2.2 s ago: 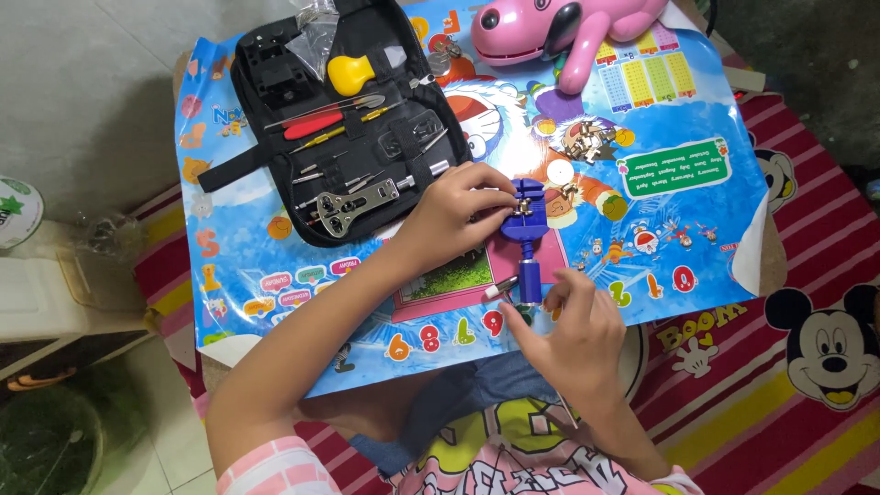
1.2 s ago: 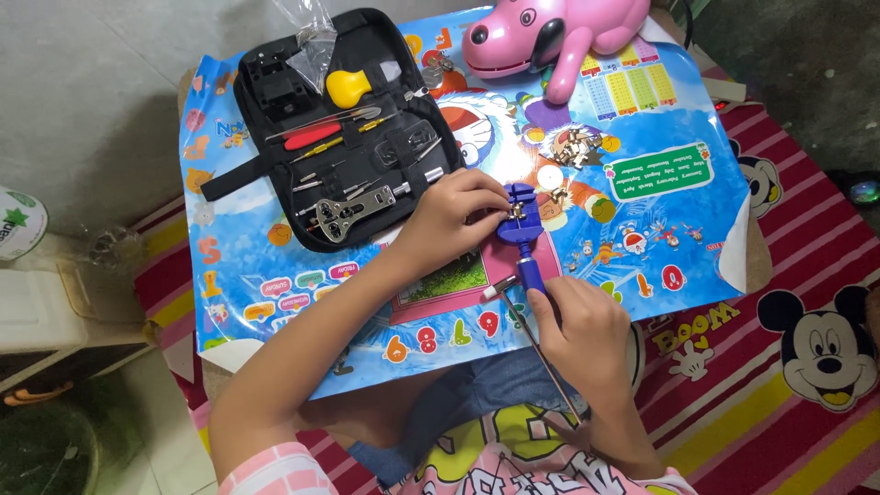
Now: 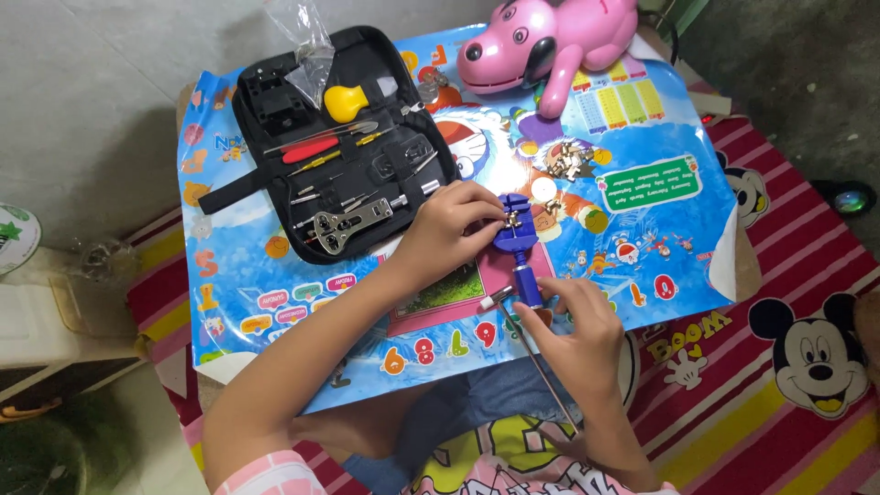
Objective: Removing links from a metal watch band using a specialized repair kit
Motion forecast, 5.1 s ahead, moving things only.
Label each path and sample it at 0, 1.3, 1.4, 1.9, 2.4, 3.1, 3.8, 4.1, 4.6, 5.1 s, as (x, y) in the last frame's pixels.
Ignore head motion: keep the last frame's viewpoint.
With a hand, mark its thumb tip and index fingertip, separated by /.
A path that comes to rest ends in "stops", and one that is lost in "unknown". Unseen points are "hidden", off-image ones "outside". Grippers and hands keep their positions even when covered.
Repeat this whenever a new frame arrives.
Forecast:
left hand: (498, 224)/(503, 221) (499, 223)/(504, 214) (498, 224)/(506, 218) (493, 225)/(514, 214) (494, 231)/(515, 221) (508, 234)/(508, 225) stops
right hand: (521, 304)/(537, 282) (538, 293)/(542, 275) (538, 294)/(540, 275) (532, 307)/(543, 280) (534, 310)/(544, 276) (552, 296)/(558, 272) (556, 298)/(575, 253) (547, 293)/(566, 277) (548, 275)/(561, 266) (557, 273)/(564, 263)

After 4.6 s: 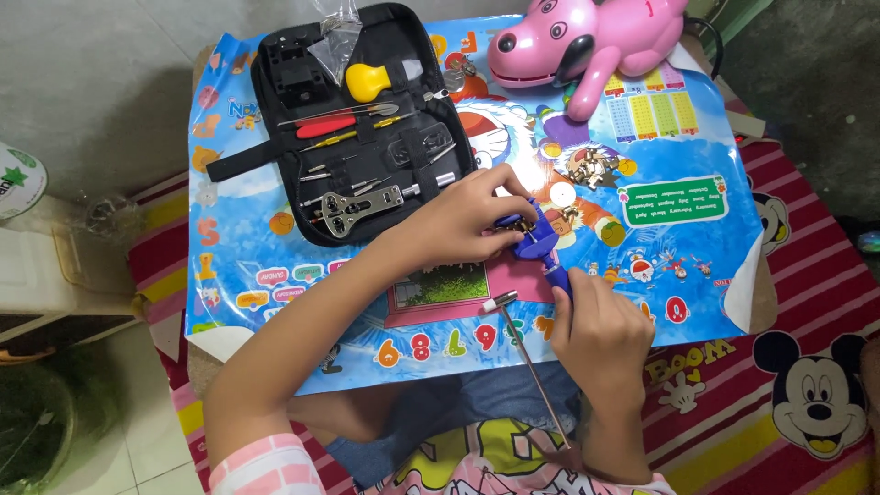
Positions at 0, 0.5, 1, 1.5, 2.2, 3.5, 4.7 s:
left hand: (521, 239)/(530, 223) (521, 240)/(528, 221) (520, 241)/(534, 216) (522, 244)/(541, 205) (523, 249)/(533, 200) (531, 233)/(529, 217) (528, 230)/(519, 233)
right hand: (554, 283)/(568, 275) (564, 281)/(572, 271) (580, 278)/(573, 278) (552, 280)/(572, 272) (557, 282)/(569, 275) (554, 286)/(561, 281) (541, 285)/(562, 276)

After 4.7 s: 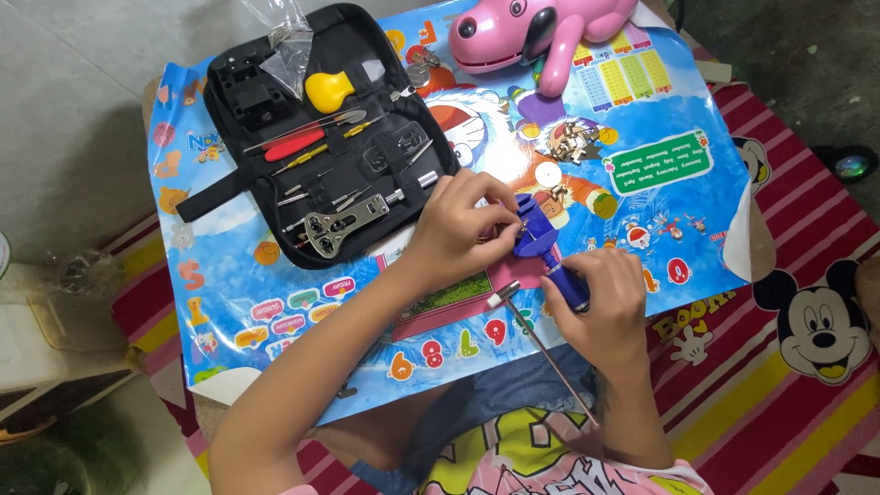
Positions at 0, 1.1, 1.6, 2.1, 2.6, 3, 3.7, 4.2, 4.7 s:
metal watch band: (512, 230) hidden (526, 216) (522, 219) (524, 228) (514, 231) stops
left hand: (518, 222)/(510, 227) (513, 221)/(515, 207) (508, 233)/(525, 217) (513, 224)/(516, 221) (514, 230)/(516, 230) (514, 232)/(508, 225) (514, 228)/(512, 223) (509, 238)/(515, 227) (510, 234)/(499, 227)

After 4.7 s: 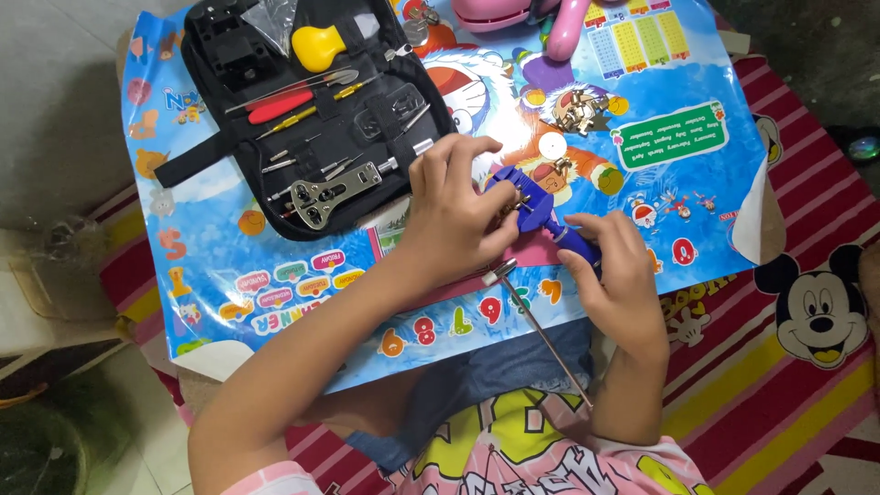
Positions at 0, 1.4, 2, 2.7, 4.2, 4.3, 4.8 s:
metal watch band: (517, 202) (500, 214) stops
left hand: (515, 207)/(503, 200) (514, 215)/(503, 200) (511, 213)/(500, 196) (499, 200)/(491, 199) (486, 187)/(482, 167) (496, 197)/(485, 183) (509, 227)/(529, 184)
right hand: (562, 251)/(565, 221) (572, 242)/(585, 219) (556, 242)/(573, 218) (552, 242)/(564, 224) (547, 251)/(558, 229) (545, 251)/(558, 229) (542, 259)/(558, 236)

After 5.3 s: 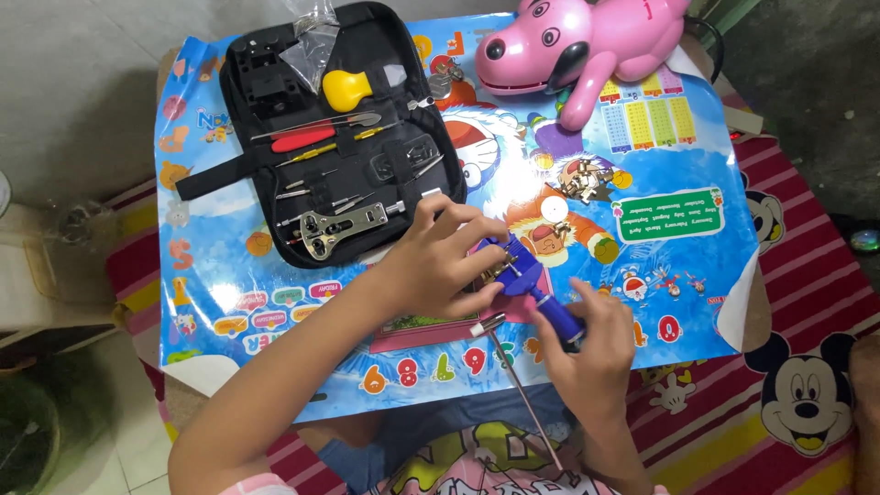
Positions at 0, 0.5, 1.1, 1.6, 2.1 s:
left hand: (497, 279)/(496, 260) (500, 279)/(482, 271) (489, 280)/(479, 276) stops
right hand: (536, 316)/(573, 283) (545, 311)/(557, 303) (542, 312)/(555, 303) (529, 344)/(533, 293) (532, 313)/(550, 308)

